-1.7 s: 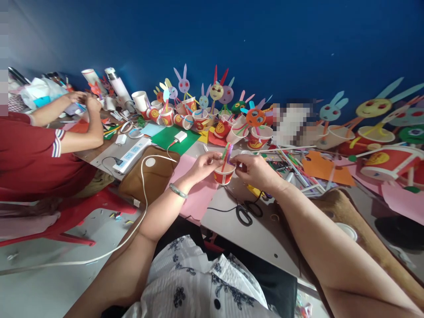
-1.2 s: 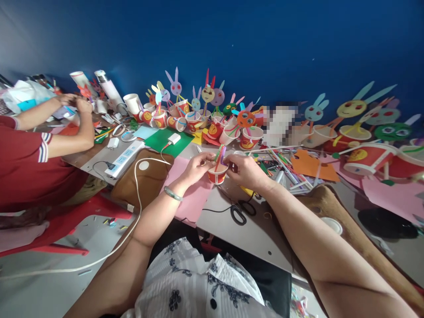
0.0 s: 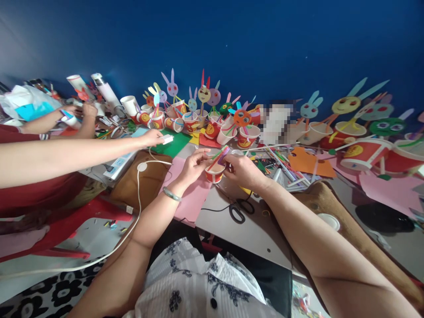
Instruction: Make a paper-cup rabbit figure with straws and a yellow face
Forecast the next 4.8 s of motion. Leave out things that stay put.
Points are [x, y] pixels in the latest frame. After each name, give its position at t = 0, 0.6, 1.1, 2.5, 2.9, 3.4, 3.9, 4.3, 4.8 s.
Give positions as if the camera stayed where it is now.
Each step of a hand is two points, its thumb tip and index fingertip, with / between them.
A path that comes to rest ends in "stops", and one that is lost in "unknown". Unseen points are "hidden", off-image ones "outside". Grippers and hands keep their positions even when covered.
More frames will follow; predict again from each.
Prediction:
red paper cup with straws attached: [215, 172] [214, 172] [213, 172] [214, 172] [215, 171] [217, 164] [218, 160] [219, 161] [222, 161]
left hand: [214, 159]/[210, 162] [214, 157]/[210, 159] [213, 158]/[209, 160] [214, 159]/[209, 156] [214, 158]/[210, 155] [224, 170]/[222, 154] [210, 157]/[208, 155] [213, 155]/[210, 156] [210, 154]/[210, 160]
right hand: [227, 169]/[221, 168] [227, 168]/[220, 167] [226, 168]/[220, 167] [227, 168]/[221, 166] [227, 168]/[222, 165] [230, 165]/[223, 162] [231, 162]/[224, 157] [218, 160]/[229, 160] [217, 161]/[231, 163]

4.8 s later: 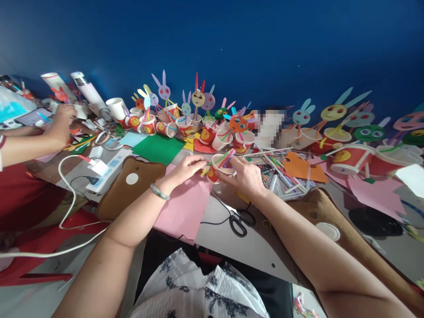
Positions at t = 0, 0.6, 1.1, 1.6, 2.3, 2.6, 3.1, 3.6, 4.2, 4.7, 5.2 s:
red paper cup with straws attached: [219, 170] [218, 168] [213, 174] [214, 176] [213, 178] [213, 178] [215, 171] [209, 177] [211, 177] [208, 174] [207, 175]
left hand: [207, 163]/[207, 168] [211, 165]/[212, 159] [211, 159]/[201, 168] [212, 167]/[211, 174] [212, 168]/[209, 177] [211, 168]/[205, 181] [217, 175]/[216, 159] [211, 167]/[211, 162] [210, 171]/[209, 173] [208, 169]/[207, 167] [209, 170]/[209, 169]
right hand: [215, 169]/[229, 171] [217, 168]/[228, 168] [213, 175]/[224, 173] [209, 178]/[220, 175] [208, 181]/[217, 176] [207, 181]/[217, 176] [212, 173]/[224, 169] [206, 183]/[216, 172] [207, 183]/[214, 174] [222, 173]/[221, 173] [219, 173]/[222, 178]

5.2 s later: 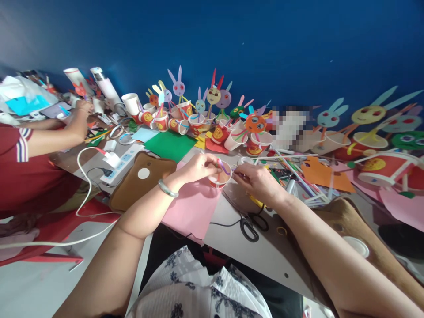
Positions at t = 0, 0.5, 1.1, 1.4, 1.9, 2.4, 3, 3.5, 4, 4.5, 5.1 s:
left hand: [222, 170]/[222, 169] [224, 173]/[226, 174] [220, 173]/[222, 175] [220, 173]/[223, 177] [222, 175]/[223, 178] [224, 178]/[225, 180] [222, 176]/[225, 177] [218, 172]/[220, 176] [218, 172]/[215, 177] [224, 167]/[223, 171] [221, 171]/[216, 176]
right hand: [232, 174]/[235, 179] [234, 180]/[239, 189] [219, 189]/[224, 174] [216, 185]/[225, 173] [217, 188]/[224, 173] [216, 189]/[222, 173] [216, 189]/[221, 170] [226, 182]/[222, 177] [233, 179]/[223, 177] [229, 177]/[222, 176] [215, 187]/[218, 165]

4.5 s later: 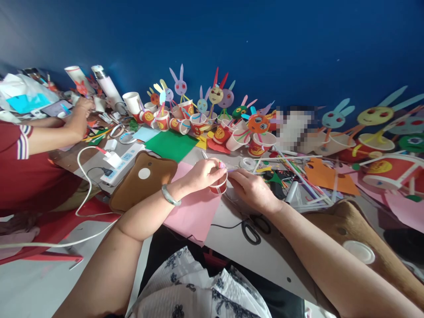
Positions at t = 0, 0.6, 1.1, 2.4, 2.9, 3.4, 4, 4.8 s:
left hand: [226, 168]/[225, 172] [223, 172]/[218, 177] [222, 174]/[222, 175] [221, 175]/[221, 176] [221, 177]/[220, 179] [220, 176]/[222, 171] [223, 175]/[219, 178] [225, 172]/[219, 176]
right hand: [231, 178]/[224, 177] [216, 188]/[220, 166] [216, 189]/[219, 167] [223, 189]/[222, 174] [230, 172]/[233, 179] [229, 176]/[232, 177] [231, 177]/[231, 173] [235, 179]/[224, 178]

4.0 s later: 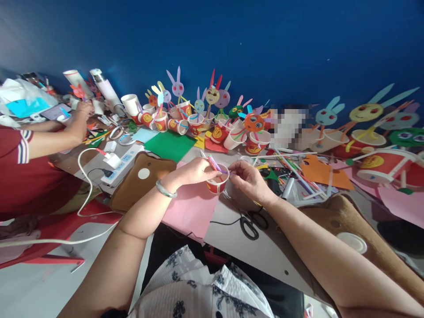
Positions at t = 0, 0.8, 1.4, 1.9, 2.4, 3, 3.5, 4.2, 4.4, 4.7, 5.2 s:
right hand: [229, 175]/[228, 171] [232, 177]/[222, 176] [228, 178]/[228, 175] [228, 178]/[229, 176] [227, 174]/[230, 174] [228, 171]/[230, 176] [228, 176]/[230, 176] [227, 177]/[231, 180] [223, 180]/[231, 182] [224, 180]/[230, 179] [222, 179]/[226, 176]

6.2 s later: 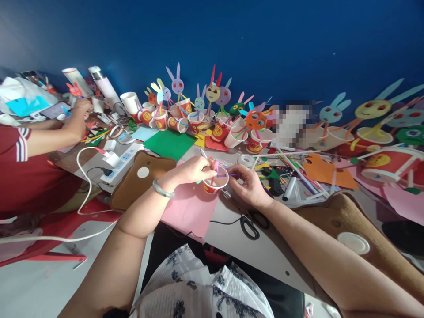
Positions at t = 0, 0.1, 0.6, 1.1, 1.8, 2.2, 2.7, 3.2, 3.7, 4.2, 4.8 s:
left hand: [217, 172]/[215, 175] [217, 173]/[215, 175] [216, 173]/[213, 173] [217, 173]/[215, 175] [218, 175]/[217, 176] [219, 174]/[218, 176] [204, 171]/[204, 167] [197, 178]/[194, 178] [193, 176]/[189, 174] [198, 173]/[197, 176] [191, 176]/[198, 176]
right hand: [227, 178]/[227, 176] [227, 178]/[226, 176] [226, 179]/[226, 176] [225, 180]/[226, 176] [226, 178]/[224, 178] [226, 179]/[222, 169] [228, 180]/[220, 174] [228, 180]/[222, 175] [228, 180]/[220, 176] [229, 182]/[219, 177] [229, 182]/[217, 177]

